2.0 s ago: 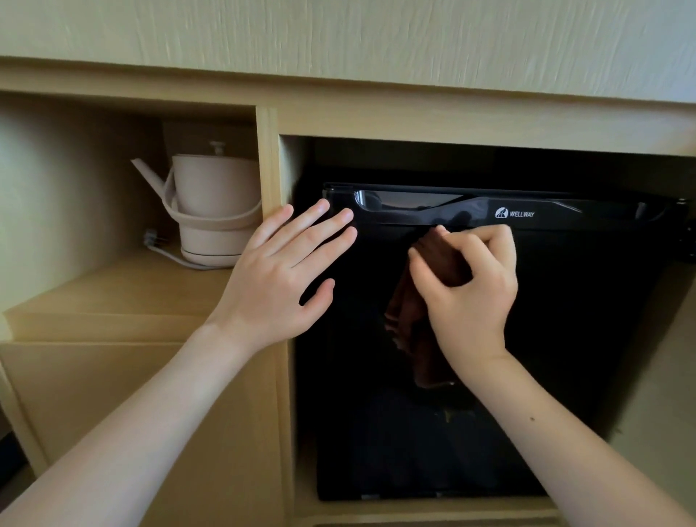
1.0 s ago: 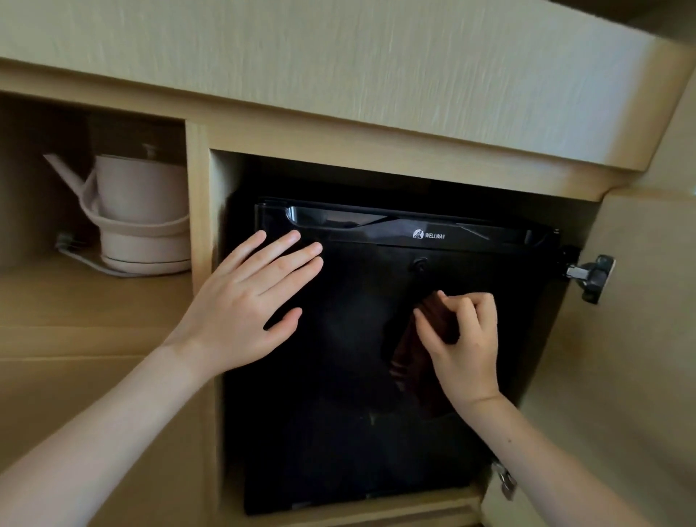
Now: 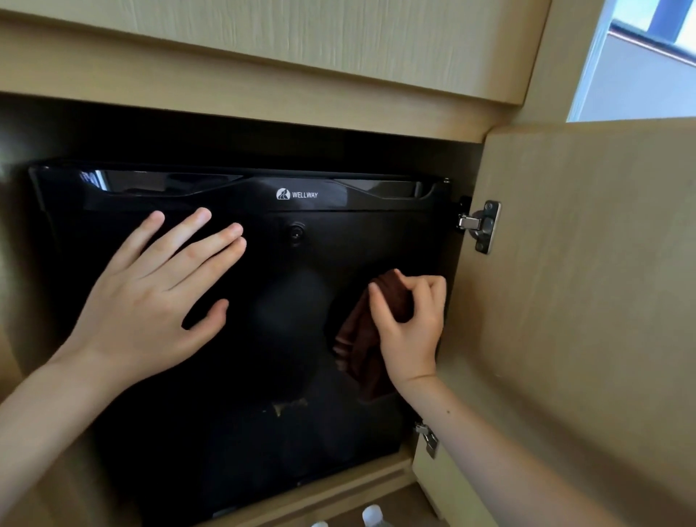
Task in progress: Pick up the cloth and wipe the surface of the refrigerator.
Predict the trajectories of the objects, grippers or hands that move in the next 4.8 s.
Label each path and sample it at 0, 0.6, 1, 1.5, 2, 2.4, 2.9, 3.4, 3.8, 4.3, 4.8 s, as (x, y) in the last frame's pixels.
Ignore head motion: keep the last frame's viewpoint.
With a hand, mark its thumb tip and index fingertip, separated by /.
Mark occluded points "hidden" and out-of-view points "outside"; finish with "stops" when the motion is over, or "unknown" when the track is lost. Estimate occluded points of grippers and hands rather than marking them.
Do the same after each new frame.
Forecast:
dark brown cloth: (367, 335) (384, 291) (374, 332) (368, 326) (369, 363) (364, 318) (350, 340) (318, 374) (291, 416) (274, 378) (278, 339)
right hand: (377, 288)/(389, 291) (403, 240)/(415, 240) (393, 280)/(404, 284) (376, 277)/(389, 280) (392, 314)/(403, 324) (386, 263)/(400, 267) (373, 285)/(388, 291) (343, 317)/(359, 321) (309, 363)/(326, 362) (286, 328)/(313, 328) (291, 283)/(316, 284)

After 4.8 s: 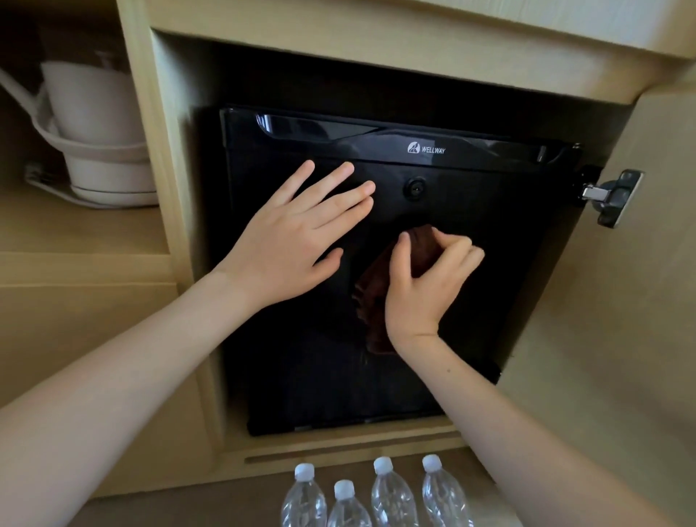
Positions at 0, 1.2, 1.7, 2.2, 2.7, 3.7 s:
dark brown cloth: (385, 286) (330, 318) (308, 330) (291, 341) (284, 384) (272, 387)
left hand: (337, 239)/(363, 190) (267, 273)/(295, 234) (266, 274)/(292, 236) (265, 274)/(293, 237) (258, 271)/(284, 234) (247, 251)/(276, 215)
right hand: (405, 236)/(426, 239) (350, 277)/(371, 284) (336, 288)/(351, 295) (326, 303)/(339, 313) (322, 345)/(335, 356) (292, 342)/(309, 346)

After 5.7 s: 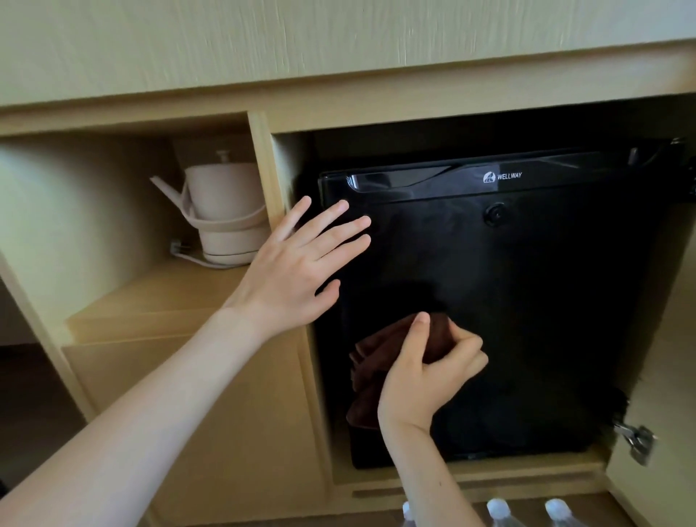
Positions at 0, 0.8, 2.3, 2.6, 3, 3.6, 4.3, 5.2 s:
dark brown cloth: (383, 362) (366, 385) (415, 401) (430, 370) (426, 431) (449, 352) (473, 413) (476, 440)
left hand: (332, 270)/(360, 230) (349, 280)/(367, 238) (388, 312)/(410, 276) (393, 312)/(413, 277) (396, 314)/(418, 277) (421, 315)/(444, 278) (425, 316)/(449, 279) (439, 320)/(460, 285)
right hand: (417, 313)/(426, 329) (395, 347)/(408, 358) (458, 367)/(459, 380) (461, 337)/(473, 347) (480, 407)/(485, 421) (476, 313)/(490, 323) (514, 381)/(524, 389) (531, 415)/(535, 428)

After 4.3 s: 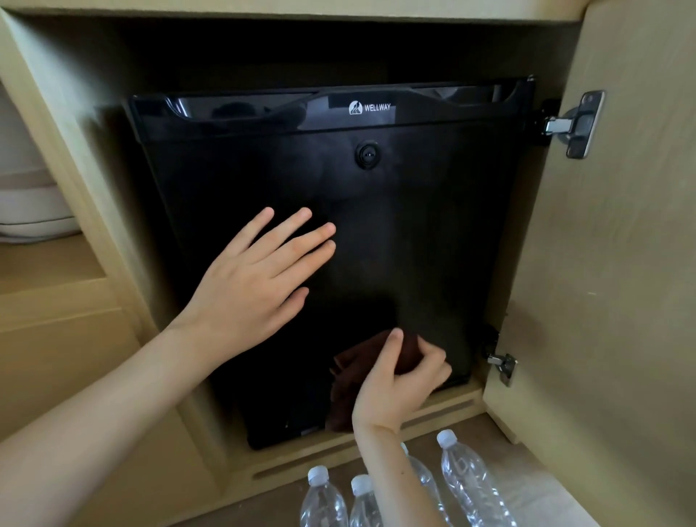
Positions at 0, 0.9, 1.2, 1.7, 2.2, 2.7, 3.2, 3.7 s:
dark brown cloth: (362, 373) (373, 395) (400, 336) (392, 321) (411, 376) (437, 268) (440, 275) (453, 313)
left hand: (304, 278)/(325, 234) (321, 281)/(340, 239) (344, 280)/(366, 238) (352, 277)/(370, 241) (341, 296)/(371, 256) (372, 289)/(398, 250) stops
right hand: (400, 334)/(409, 340) (421, 362)/(425, 373) (440, 297)/(451, 305) (421, 281)/(431, 289) (458, 340)/(461, 349) (466, 220)/(477, 226) (472, 233)/(479, 233) (490, 278)/(495, 279)

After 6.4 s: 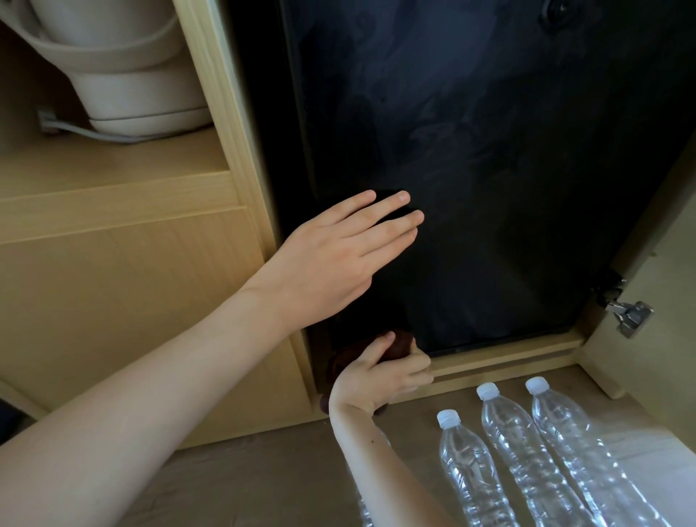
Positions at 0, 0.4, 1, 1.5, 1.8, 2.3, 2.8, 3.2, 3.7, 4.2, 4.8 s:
dark brown cloth: hidden hidden (325, 182) (377, 1) outside hidden hidden hidden hidden hidden hidden

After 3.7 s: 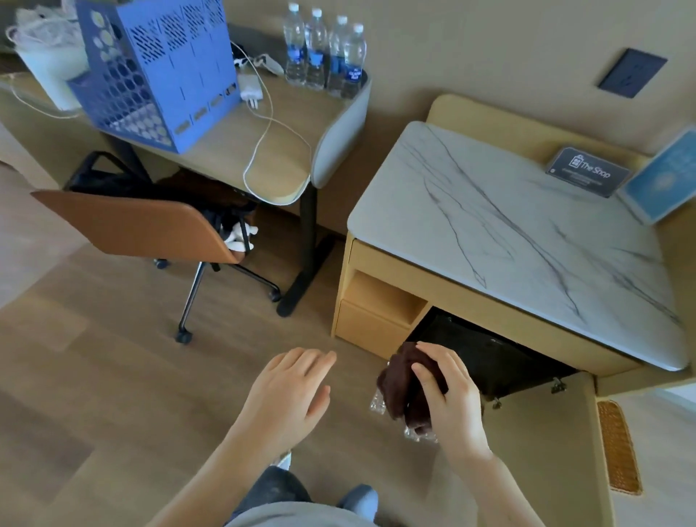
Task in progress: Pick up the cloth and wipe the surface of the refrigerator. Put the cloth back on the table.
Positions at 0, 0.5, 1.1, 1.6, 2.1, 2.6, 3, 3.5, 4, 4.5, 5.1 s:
dark brown cloth: (409, 386) (349, 241) (395, 190) (401, 186) (402, 189) (403, 189) (406, 191) (416, 158) (431, 126) (433, 98) (415, 97)
left hand: (327, 387)/(334, 360) (281, 263)/(290, 250) (353, 175)/(358, 170) (361, 187)/(369, 179) (389, 199)/(398, 195) (384, 192)/(390, 193) (385, 179)/(393, 175) (379, 163)/(382, 159) (378, 160)/(378, 155) (379, 152)/(381, 148) (325, 213)/(336, 209)
right hand: (420, 367)/(414, 348) (378, 246)/(376, 231) (412, 197)/(411, 192) (422, 198)/(424, 189) (398, 217)/(418, 206) (397, 220)/(416, 210) (387, 221)/(399, 209) (402, 182)/(408, 176) (418, 140)/(424, 133) (423, 123)/(427, 127) (354, 228)/(366, 223)

